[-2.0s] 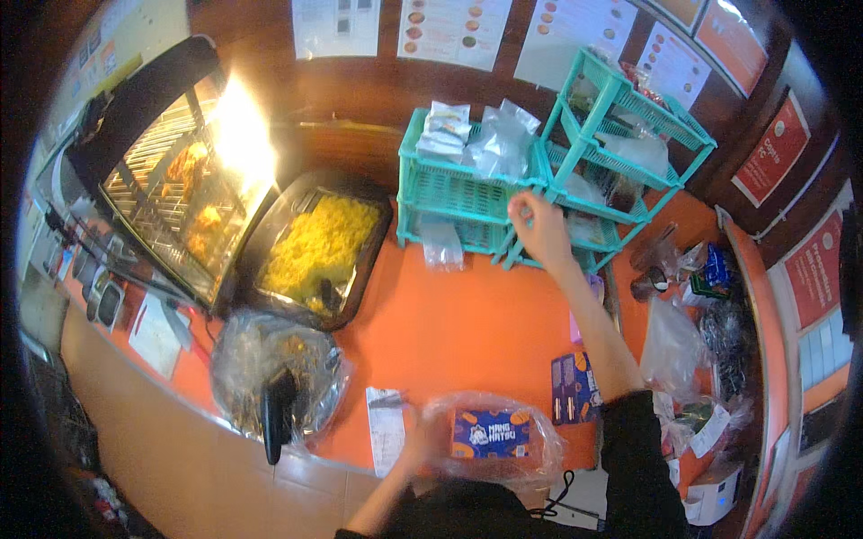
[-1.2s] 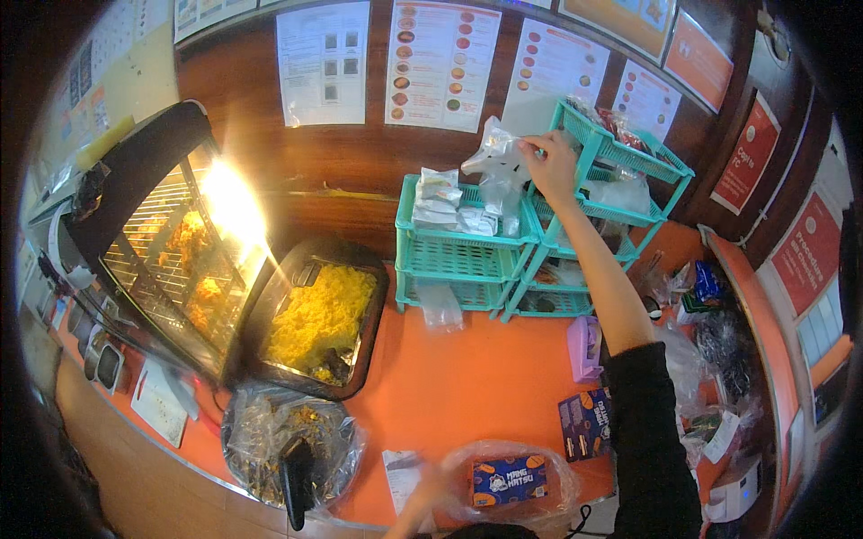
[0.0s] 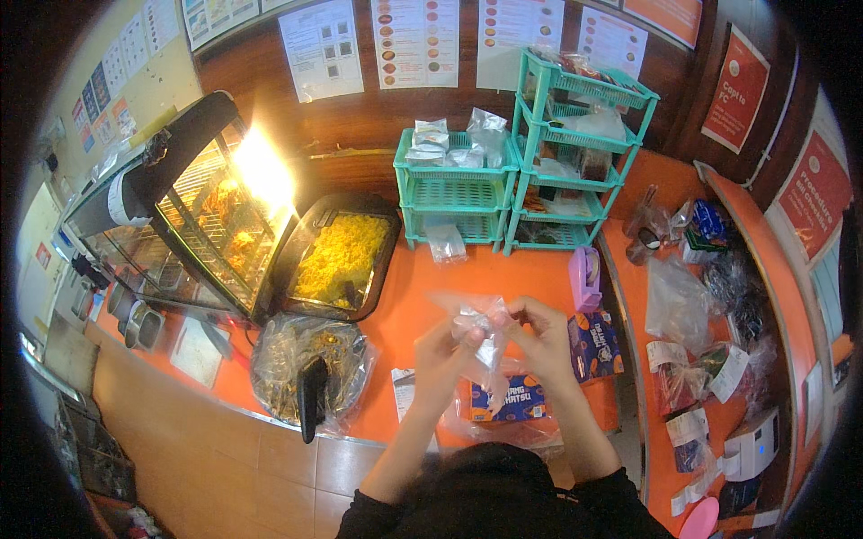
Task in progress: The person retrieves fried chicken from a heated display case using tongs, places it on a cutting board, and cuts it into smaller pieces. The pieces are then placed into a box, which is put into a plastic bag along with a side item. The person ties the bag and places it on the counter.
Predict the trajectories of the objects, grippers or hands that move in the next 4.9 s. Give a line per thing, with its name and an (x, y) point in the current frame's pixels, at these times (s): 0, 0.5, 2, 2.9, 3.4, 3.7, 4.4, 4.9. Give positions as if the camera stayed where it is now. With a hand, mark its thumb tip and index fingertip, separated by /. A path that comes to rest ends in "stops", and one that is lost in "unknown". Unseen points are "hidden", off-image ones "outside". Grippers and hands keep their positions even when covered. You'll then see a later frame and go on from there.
blue Mang Katsu food box: (599, 344) (599, 344) (599, 344) (512, 392) (511, 396) (511, 396) hidden hidden
blue Mang Katsu food box: (576, 350) (576, 350) (576, 350) (576, 350) (581, 351) (553, 343) (513, 388) (517, 388)
small clear plastic packets: (481, 334) (499, 330) (516, 384) hidden hidden hidden hidden hidden
left hand: (481, 334)/(479, 326) (471, 338)/(469, 332) (506, 389)/(509, 382) (450, 402)/(448, 374) (492, 420)/(478, 371) (480, 425)/(474, 372) (489, 429)/(472, 365) (503, 409)/(492, 363)
right hand: (497, 323)/(499, 319) (539, 331)/(524, 314) (554, 229)/(561, 208) (515, 422)/(488, 383) (563, 362)/(597, 322) (554, 376)/(554, 315) (520, 421)/(490, 379) (614, 125)/(609, 116)

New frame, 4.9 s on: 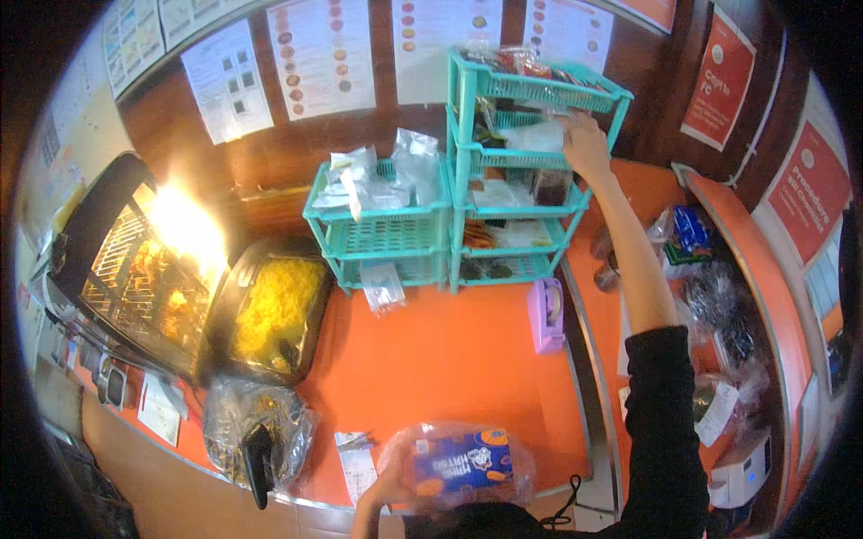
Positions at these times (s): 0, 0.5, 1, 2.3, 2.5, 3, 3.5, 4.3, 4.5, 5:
clear plastic carrier bag: (458, 466) (448, 460) (442, 447) (442, 436) (480, 445) (455, 483) (483, 505) (471, 459) (459, 472) (430, 447)
left hand: (444, 486)/(428, 437) (438, 475)/(419, 432) (427, 456)/(418, 442) (439, 439)/(428, 409) (448, 469)/(432, 420) (338, 474)/(360, 439) (503, 498)/(529, 443) (393, 533)/(368, 421) (411, 511)/(406, 435) (452, 471)/(443, 425)
right hand: (567, 133)/(561, 122) (531, 136)/(538, 121) (401, 424)/(392, 410) (463, 392)/(463, 380) (514, 425)/(512, 412) (592, 426)/(589, 434) (581, 453)/(534, 433) (476, 456)/(477, 437) (469, 459)/(465, 449) (439, 470)/(427, 442)

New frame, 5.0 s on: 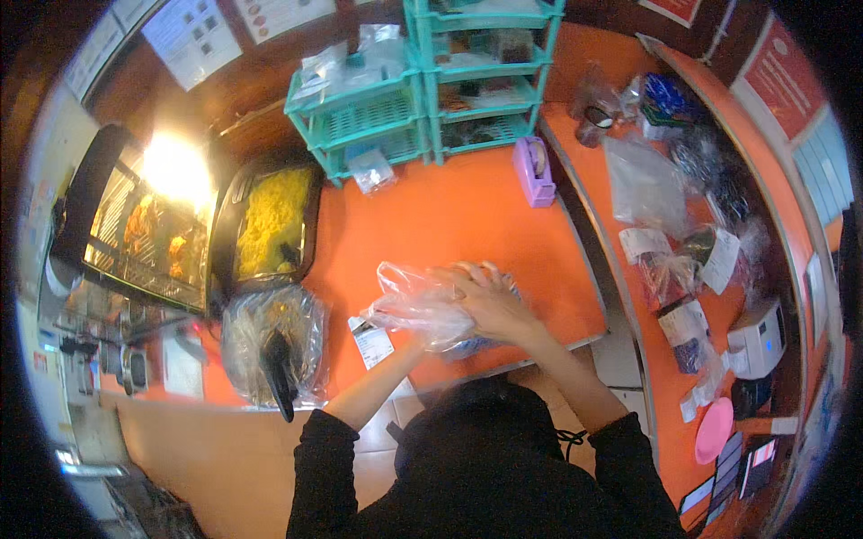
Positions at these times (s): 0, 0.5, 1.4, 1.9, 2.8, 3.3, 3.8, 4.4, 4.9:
clear plastic carrier bag: (445, 310) (454, 278) (431, 297) (452, 310) (458, 297) (471, 293) (481, 281) (474, 290) (476, 286)
blue Mang Katsu food box: (472, 317) (463, 278) (442, 304) (464, 318) (471, 298) (466, 310) (475, 312) stops
plastic spoon: hidden hidden (593, 125) (585, 122) (512, 250) hidden hidden hidden hidden
left hand: (472, 341)/(456, 293) (415, 222)/(430, 229) (397, 257)/(395, 258) (442, 309)/(440, 303) (463, 288)/(463, 283) (492, 272)/(494, 259) (495, 269)/(486, 268) (487, 267)/(480, 265) (486, 262)/(480, 261)
right hand: (456, 323)/(439, 293) (523, 332)/(523, 305) (512, 231)/(507, 241) (578, 130)/(582, 134) (527, 237)/(523, 234) (481, 287)/(491, 283) (501, 285)/(503, 269) (492, 256)/(491, 251) (495, 257)/(495, 254)

